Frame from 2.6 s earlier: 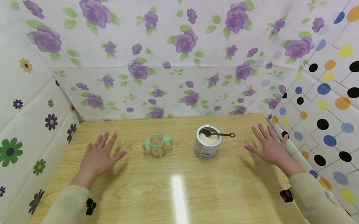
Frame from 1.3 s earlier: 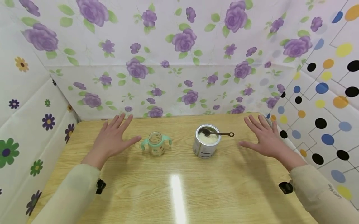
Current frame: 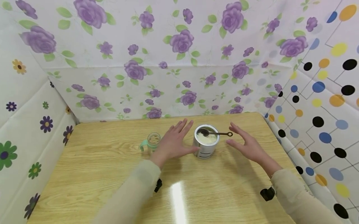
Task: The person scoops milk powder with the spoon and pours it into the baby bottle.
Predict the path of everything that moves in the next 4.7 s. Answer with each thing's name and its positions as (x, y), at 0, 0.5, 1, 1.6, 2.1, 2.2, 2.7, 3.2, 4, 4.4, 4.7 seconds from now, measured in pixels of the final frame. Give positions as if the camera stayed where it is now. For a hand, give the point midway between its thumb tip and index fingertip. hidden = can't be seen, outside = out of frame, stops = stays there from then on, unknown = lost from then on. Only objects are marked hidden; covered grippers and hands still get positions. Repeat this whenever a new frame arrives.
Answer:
left hand: (193, 133) (198, 136) (198, 137) (199, 137) stops
right hand: (226, 131) (223, 134) (220, 134) (220, 132) (219, 131) (219, 131) (218, 129) (218, 125) (216, 125) (214, 130) (216, 133)

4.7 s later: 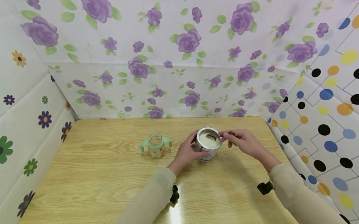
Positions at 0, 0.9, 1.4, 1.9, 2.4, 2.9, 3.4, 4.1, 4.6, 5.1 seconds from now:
right hand: (219, 137) (217, 138) (219, 134) (224, 133) stops

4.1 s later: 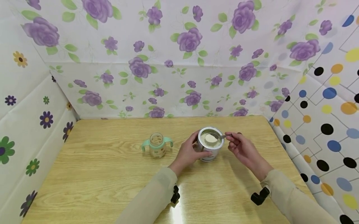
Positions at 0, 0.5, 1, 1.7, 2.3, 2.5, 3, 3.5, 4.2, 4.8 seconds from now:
dark long-handled spoon: (222, 137) (222, 137) (222, 136) (222, 136) (223, 136) (222, 136) (222, 136) (223, 135) (194, 115) (167, 125)
left hand: (205, 140) (205, 140) (204, 138) (181, 126) (154, 136) (154, 137) (155, 141) stops
right hand: (227, 132) (226, 133) (227, 132) (227, 132) (228, 132) (227, 132) (226, 132) (228, 131) (200, 110) (171, 119)

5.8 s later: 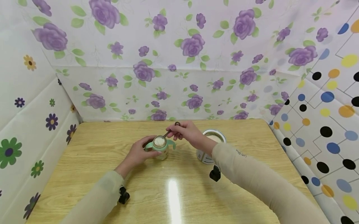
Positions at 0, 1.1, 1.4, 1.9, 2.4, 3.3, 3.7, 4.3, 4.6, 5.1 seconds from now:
dark long-handled spoon: (167, 134) (167, 138) (167, 139) (168, 134) (168, 138) (172, 130) (195, 122) (225, 130) (224, 134) (224, 135)
left hand: (158, 143) (159, 143) (159, 143) (159, 143) (159, 144) (159, 144) (158, 143) (159, 143) (158, 142) (172, 129)
right hand: (167, 128) (165, 135) (165, 135) (168, 129) (167, 135) (174, 124) (198, 118) (227, 125) (226, 130) (225, 131)

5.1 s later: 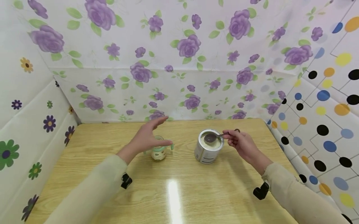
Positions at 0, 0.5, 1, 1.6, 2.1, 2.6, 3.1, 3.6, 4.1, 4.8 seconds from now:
left hand: (169, 129) (197, 135) (202, 141) (206, 142) stops

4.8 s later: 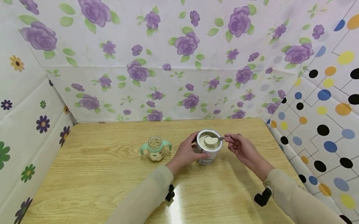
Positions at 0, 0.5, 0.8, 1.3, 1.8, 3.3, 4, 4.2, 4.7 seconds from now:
dark long-handled spoon: (222, 138) (222, 139) (222, 138) (222, 138) (223, 137) (222, 138) (222, 138) (222, 138) (222, 129)
left hand: (204, 142) (204, 142) (204, 142) (204, 142) (200, 138) (155, 140) (156, 144) stops
right hand: (225, 134) (225, 134) (225, 134) (225, 135) (227, 133) (226, 134) (225, 134) (226, 134) (226, 126)

